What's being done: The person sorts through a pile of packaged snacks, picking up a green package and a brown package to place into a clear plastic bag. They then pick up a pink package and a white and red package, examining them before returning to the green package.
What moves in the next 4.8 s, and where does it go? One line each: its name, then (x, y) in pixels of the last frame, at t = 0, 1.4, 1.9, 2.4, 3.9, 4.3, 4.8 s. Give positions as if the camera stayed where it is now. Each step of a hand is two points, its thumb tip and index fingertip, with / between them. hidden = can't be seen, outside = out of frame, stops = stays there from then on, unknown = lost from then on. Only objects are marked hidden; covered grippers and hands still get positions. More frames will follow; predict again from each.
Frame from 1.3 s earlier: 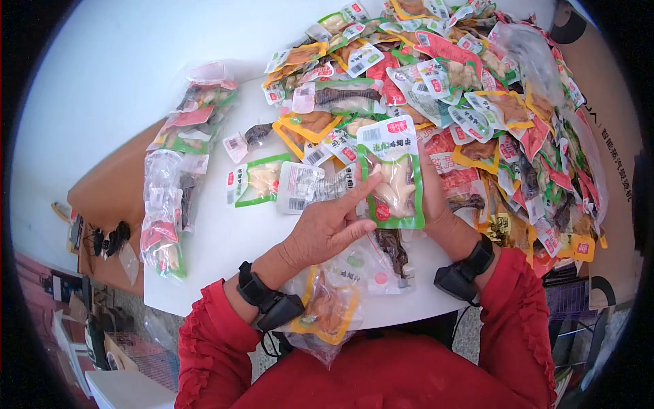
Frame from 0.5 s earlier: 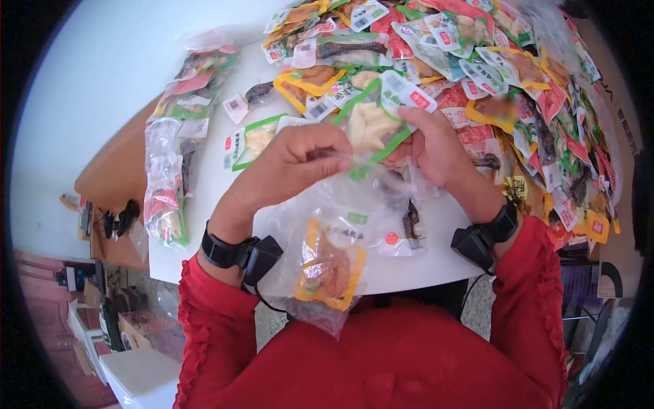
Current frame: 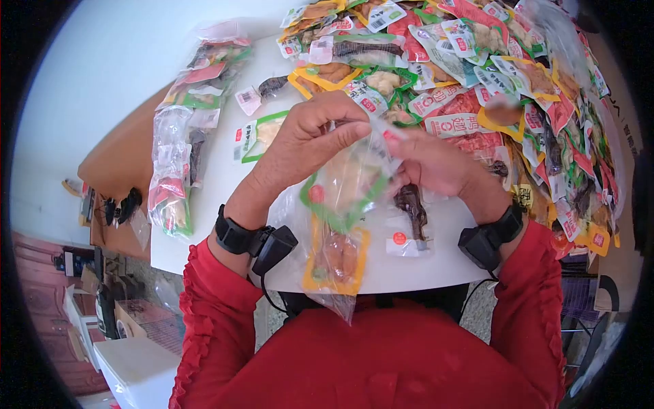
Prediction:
clear plastic bag with snacks: (335, 220) (344, 231) (346, 234) (348, 236) (340, 246) stops
light green chicken wing tip packet: (349, 182) (316, 231) (318, 231) stops
green pickled pepper snack packet: (380, 87) (380, 87) (375, 84) (380, 79) (380, 173) stops
left hand: (364, 131)/(360, 132) (366, 152)/(365, 149) (369, 155)/(369, 153) (371, 155)/(370, 154) (365, 137)/(376, 144) (353, 127)/(372, 144) (351, 126)/(372, 143)
right hand: (395, 134)/(374, 130) (391, 139)/(375, 116) (387, 142)/(373, 121) (391, 119)/(386, 81) (401, 124)/(385, 139) stops

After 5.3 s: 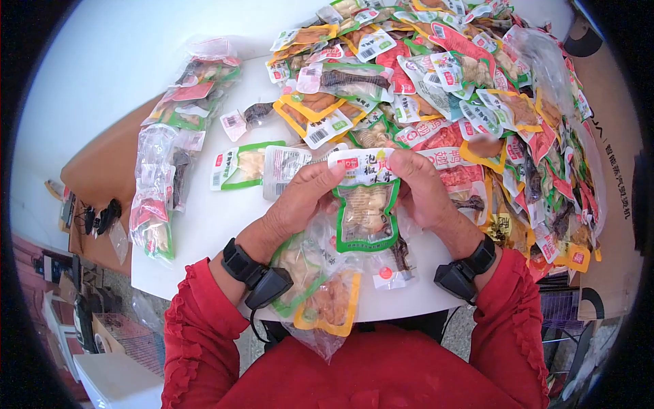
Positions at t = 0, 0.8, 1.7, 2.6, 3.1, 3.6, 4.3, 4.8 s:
green pickled pepper snack packet: (365, 202) (369, 191) (369, 177) (368, 169) (373, 164) stops
left hand: (340, 163)/(356, 178) (345, 177)/(356, 179) (343, 171)/(352, 152) (342, 200)/(349, 151) (340, 198)/(351, 155) (343, 205)/(358, 155) (339, 202)/(357, 158) (341, 198)/(361, 155)
right hand: (394, 151)/(378, 163) (400, 150)/(379, 157) (409, 136)/(389, 142) (413, 140)/(393, 148) (420, 133)/(401, 140) stops

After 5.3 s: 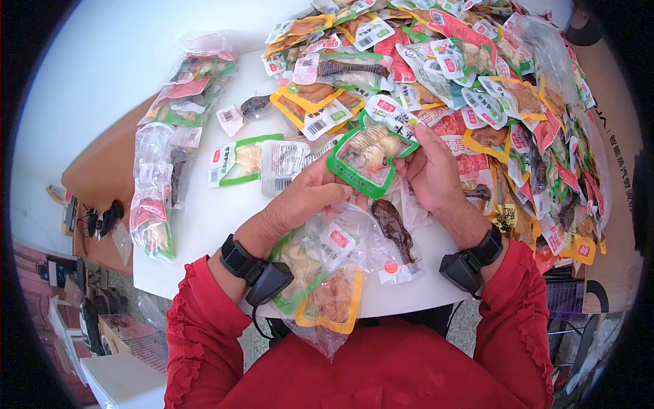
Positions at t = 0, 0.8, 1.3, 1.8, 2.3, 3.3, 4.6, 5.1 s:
green pickled pepper snack packet: (372, 146) (367, 139) (367, 135) (363, 124) (381, 152) (373, 151) stops
left hand: (351, 189)/(367, 159) (357, 179)/(362, 169) (352, 164)/(359, 158) (343, 162)/(342, 133) (350, 191)/(355, 123) (332, 170)/(341, 148) stops
right hand: (422, 124)/(403, 127) (420, 124)/(399, 128) (422, 124)/(399, 130) (415, 125)/(394, 123) (405, 138)/(393, 122) (413, 133)/(387, 120) (396, 157)/(382, 130) (396, 158)/(382, 131)

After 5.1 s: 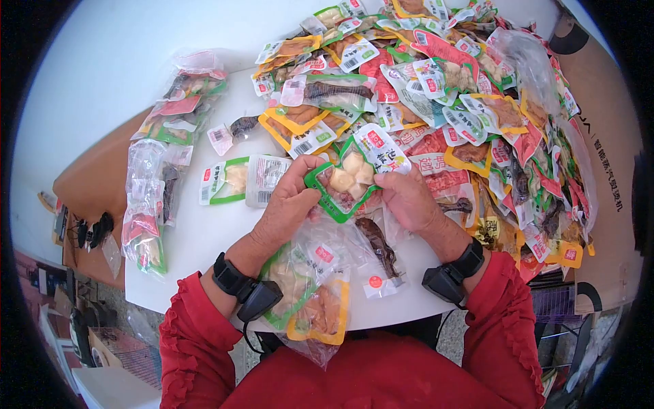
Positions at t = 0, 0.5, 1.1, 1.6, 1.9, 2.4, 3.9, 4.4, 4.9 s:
clear plastic bag with snacks: (315, 286) (315, 286) (312, 286) (304, 275) (304, 275) (310, 275) (310, 271) (331, 279) (332, 267)
light green chicken wing tip packet: (295, 279) (296, 279) (296, 278) (285, 277) (290, 284) (286, 305) (276, 284) hidden hidden
green pickled pepper snack packet: (355, 172) (354, 171) (351, 173) (366, 160) (361, 165) (308, 254) (292, 293) (312, 290) (314, 290)
white and red duck leg packet: (375, 243) (375, 243) (375, 243) (375, 243) (375, 243) (375, 243) (368, 255) (385, 218) (371, 186)
left hand: (319, 194)/(328, 167) (320, 195)/(328, 167) (323, 190)/(329, 167) (311, 193)/(309, 186) (327, 170)/(328, 167) (352, 170)/(352, 171) (298, 150)/(310, 154) (373, 182)/(379, 183) (355, 169)/(364, 166)
right hand: (378, 177)/(365, 152) (379, 177)/(365, 151) (382, 162)/(369, 149) (398, 149)/(387, 133) (398, 147)/(384, 128) (340, 198)/(322, 192) (369, 210)/(363, 192) (393, 150)/(388, 145) (372, 165)/(370, 151)

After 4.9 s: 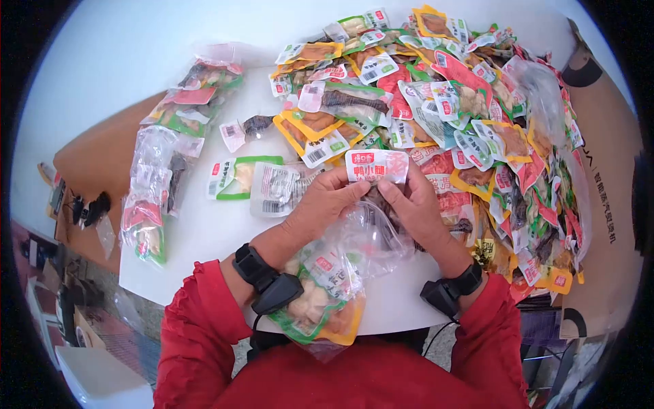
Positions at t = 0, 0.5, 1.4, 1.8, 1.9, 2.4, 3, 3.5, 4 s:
clear plastic bag with snacks: (335, 274) (337, 278) (336, 279) (337, 280) (337, 280) (336, 282) (336, 286) (338, 294) (338, 294)
white and red duck leg packet: (379, 199) (378, 202) (382, 201) (383, 201) (383, 201) (387, 198) (389, 194) (389, 187) (388, 183)
left hand: (368, 182)/(375, 180) (365, 186)/(372, 183) (364, 186)/(374, 182) (367, 188)/(376, 182) (366, 190)/(376, 181) (372, 205)/(382, 182) (380, 213)/(390, 184) (378, 217)/(388, 191) (371, 219)/(382, 182)
right hand: (384, 180)/(383, 166) (388, 182)/(380, 168) (396, 177)/(383, 165) (398, 176)/(385, 164) (398, 177)/(385, 165) (404, 172)/(392, 161) (410, 168)/(399, 159) (413, 164)/(403, 164) (403, 169)/(403, 168)

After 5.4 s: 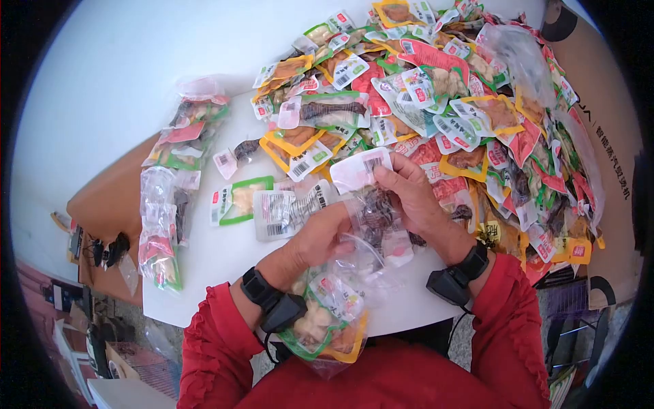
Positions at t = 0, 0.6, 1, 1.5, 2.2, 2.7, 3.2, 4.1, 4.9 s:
white and red duck leg packet: (373, 208) (373, 208) (372, 208) (371, 210) (375, 201) (376, 202) (375, 202) (344, 167) (380, 149)
left hand: (355, 220)/(367, 207) (377, 230)/(385, 200) (372, 233)/(383, 199) (371, 233)/(382, 198) (372, 231)/(379, 203) (373, 239)/(386, 206) (370, 238)/(384, 204) (352, 199)/(342, 165) (360, 201)/(362, 193)
right hand: (379, 167)/(372, 168) (392, 161)/(382, 163) (390, 164)/(381, 166) (388, 163)/(377, 163) (387, 164)/(384, 162) (388, 163)/(385, 162) (387, 163)/(384, 163) (374, 175)/(375, 161) (396, 162)/(378, 147)

